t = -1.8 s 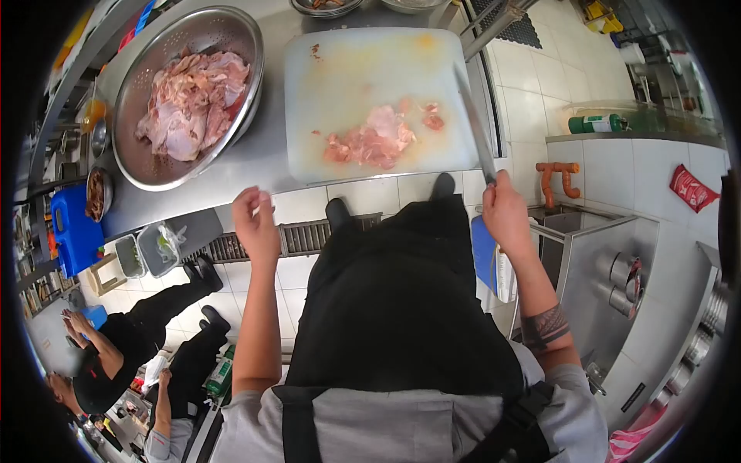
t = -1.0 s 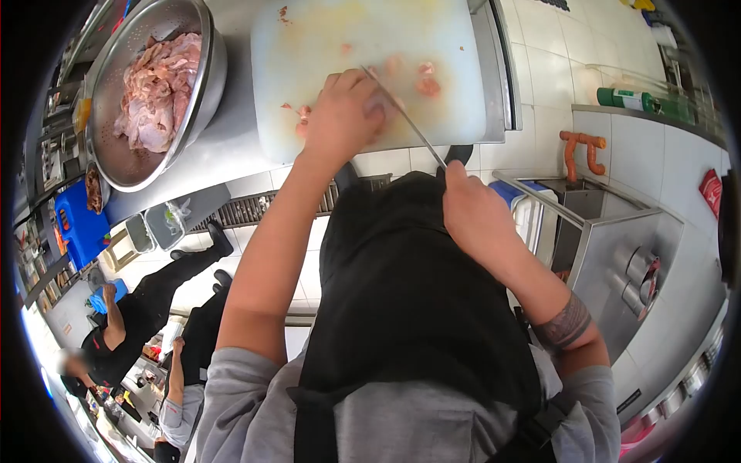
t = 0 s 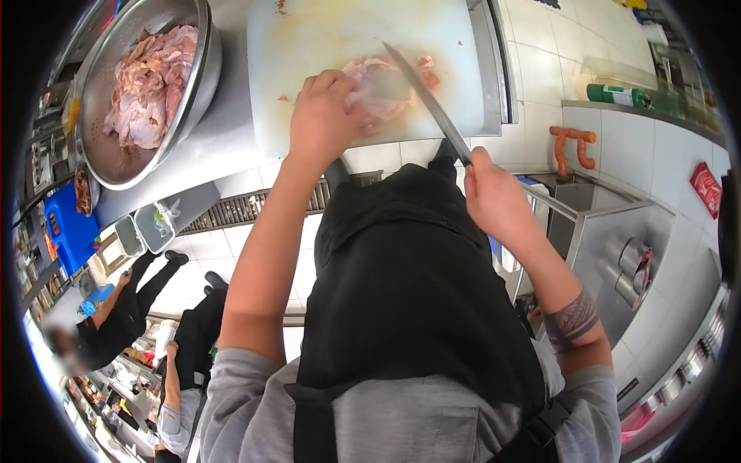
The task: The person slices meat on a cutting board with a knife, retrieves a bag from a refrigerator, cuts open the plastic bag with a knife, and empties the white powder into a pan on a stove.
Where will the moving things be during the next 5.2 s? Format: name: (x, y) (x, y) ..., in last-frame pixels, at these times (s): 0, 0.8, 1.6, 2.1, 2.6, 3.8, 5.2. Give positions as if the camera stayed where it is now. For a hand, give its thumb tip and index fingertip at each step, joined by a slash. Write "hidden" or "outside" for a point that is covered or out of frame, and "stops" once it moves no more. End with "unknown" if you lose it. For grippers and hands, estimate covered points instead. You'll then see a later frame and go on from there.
yellow-handled kitchen knife: (449, 127) (459, 151) (377, 82) (472, 149) (436, 129) (417, 114) (430, 149)
raw chicken piece: (368, 96) (362, 102) (365, 102) (361, 103) (362, 101) (334, 97) (359, 106)
left hand: (354, 105)/(354, 86) (351, 86)/(345, 76) (353, 94)/(350, 76) (346, 97)/(344, 79) (356, 108)/(349, 85) (384, 105)/(383, 97) (357, 102)/(356, 89)
right hand: (469, 176)/(478, 169) (492, 200)/(497, 190) (419, 125)/(414, 109) (504, 194)/(511, 187) (474, 170)/(479, 163) (449, 154)/(450, 147) (461, 196)/(464, 187)

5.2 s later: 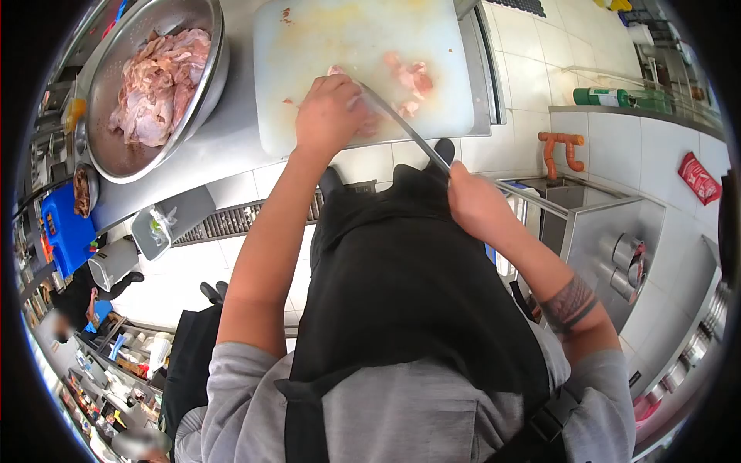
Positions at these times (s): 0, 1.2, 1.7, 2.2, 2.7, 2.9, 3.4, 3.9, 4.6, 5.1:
yellow-handled kitchen knife: (426, 147) (372, 101) (436, 121) (423, 107) (411, 124) (416, 125) (401, 133) (369, 101) (441, 110) (445, 91)
raw chicken piece: (359, 109) (351, 107) (350, 109) (351, 107) (347, 107) (345, 107) (354, 113) (353, 113) (343, 109) (346, 112)
left hand: (358, 104)/(357, 92) (340, 100)/(340, 84) (337, 103)/(340, 88) (336, 103)/(337, 88) (335, 104)/(333, 94) (332, 101)/(327, 90) (341, 102)/(339, 87) (344, 101)/(341, 85) (332, 101)/(319, 83) (341, 103)/(328, 84)
right hand: (456, 189)/(458, 181) (405, 138)/(408, 128) (460, 168)/(467, 162) (456, 137)/(461, 134) (442, 153)/(447, 147) (439, 160)/(445, 153) (437, 172)/(439, 160) (406, 131)/(404, 122) (469, 149)/(477, 144) (468, 120)/(476, 121)

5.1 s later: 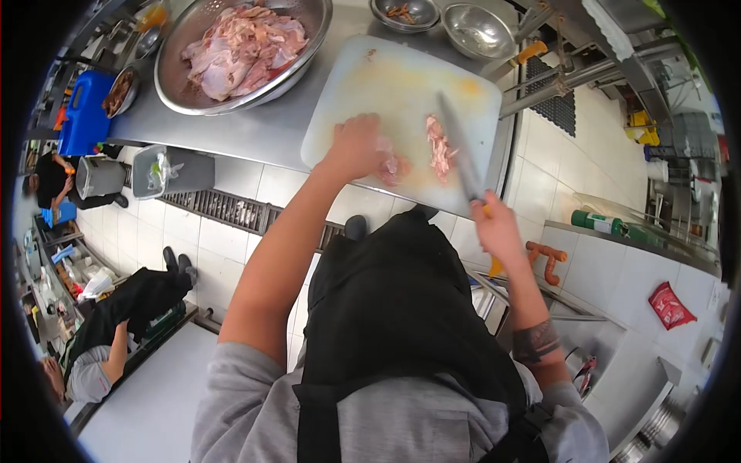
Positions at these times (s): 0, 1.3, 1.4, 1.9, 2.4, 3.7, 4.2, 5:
yellow-handled kitchen knife: (467, 174) (449, 196) (454, 192) (449, 189) (447, 187) (444, 193) (441, 192) (458, 211)
raw chicken piece: (383, 159) (387, 154) (381, 153) (390, 153) (410, 125) (389, 123) (350, 93) (399, 146)
left hand: (382, 149)/(379, 129) (388, 157)/(389, 134) (374, 150)/(371, 125) (384, 142)/(386, 125) (412, 118)/(409, 101) (388, 132)/(379, 130) (354, 116)/(361, 103) (389, 155)/(378, 147)
right hand: (475, 204)/(481, 207) (458, 232)/(466, 234) (464, 226)/(472, 229) (459, 218)/(466, 222) (456, 219)/(463, 223) (453, 218)/(454, 206) (452, 226)/(458, 221) (471, 252)/(478, 252)

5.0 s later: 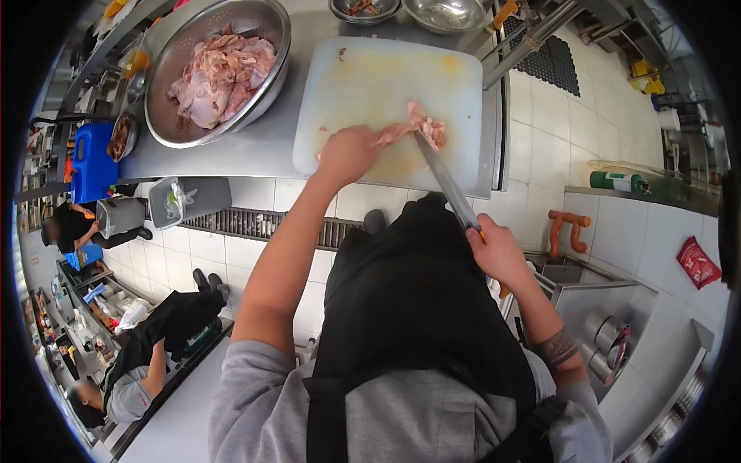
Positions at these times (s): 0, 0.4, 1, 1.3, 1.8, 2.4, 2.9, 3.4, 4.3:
yellow-handled kitchen knife: (452, 191) (434, 193) (433, 180) (428, 180) (430, 182) (387, 141) (442, 171) (403, 166) (409, 180)
raw chicken piece: (382, 137) (357, 143) (330, 143) (332, 149) (330, 147) (330, 147) (355, 138) (360, 141) (330, 136)
left hand: (375, 148)/(362, 142) (372, 122)/(369, 113) (371, 142)/(368, 134) (380, 147)/(380, 138) (375, 149)/(373, 139) (375, 151)/(375, 142) (355, 136)/(356, 131) (365, 142)/(362, 131) (362, 150)/(363, 144)
right hand: (471, 231)/(480, 229) (455, 225)/(462, 223) (453, 212)/(460, 209) (449, 211)/(455, 208) (455, 215)/(458, 211) (413, 176)/(412, 168) (456, 207)/(465, 203) (428, 203)/(429, 195) (431, 216)/(433, 210)

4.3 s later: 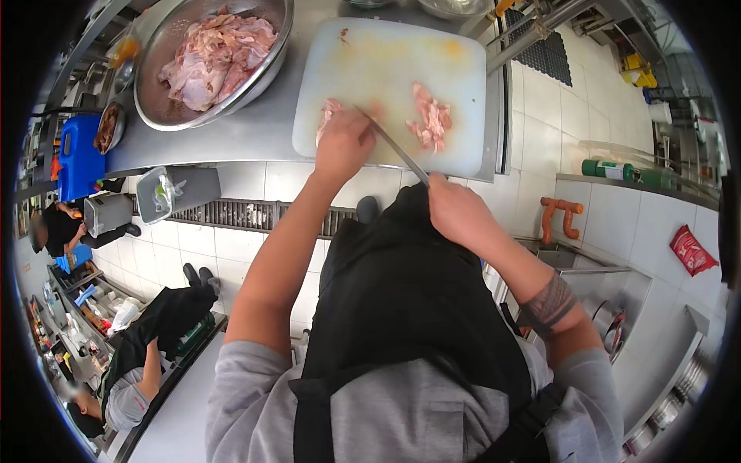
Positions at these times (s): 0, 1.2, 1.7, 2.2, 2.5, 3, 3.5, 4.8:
yellow-handled kitchen knife: (411, 163) (377, 136) (423, 165) (447, 103) (403, 93) stops
raw chicken piece: (331, 117) (341, 123) (334, 121) (344, 128) stops
left hand: (368, 130)/(369, 124) (349, 124)/(351, 114) (330, 123)/(327, 111) (418, 174)/(422, 176) (431, 149)/(431, 141) (579, 136)/(588, 115) (564, 40)/(568, 27) (524, 53)/(520, 55)
right hand: (440, 198)/(442, 192) (402, 173)/(402, 165) (446, 198)/(451, 194) (468, 144)/(473, 131) (525, 157)/(522, 145) (597, 225)/(594, 219) (601, 153)/(597, 152) outside/(514, 2)

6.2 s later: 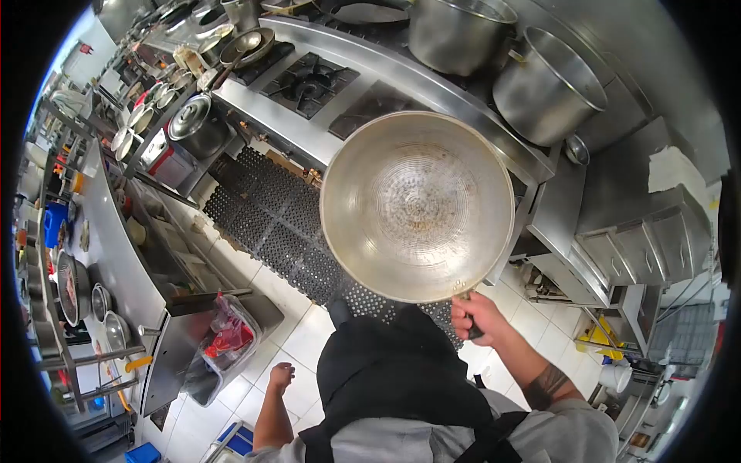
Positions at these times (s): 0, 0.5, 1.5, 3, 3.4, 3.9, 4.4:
large metal pan: (417, 206) (499, 192) hidden hidden hidden hidden hidden
left hand: (293, 368)/(292, 364) (335, 410)/(328, 405) outside (124, 443)/(122, 441) (102, 438)/(103, 439) unknown
right hand: (455, 298)/(457, 302) (503, 239)/(510, 244) (242, 404)/(250, 402) (109, 391)/(110, 388) (89, 407)/(89, 406) (111, 437)/(114, 437) (120, 450)/(121, 449)

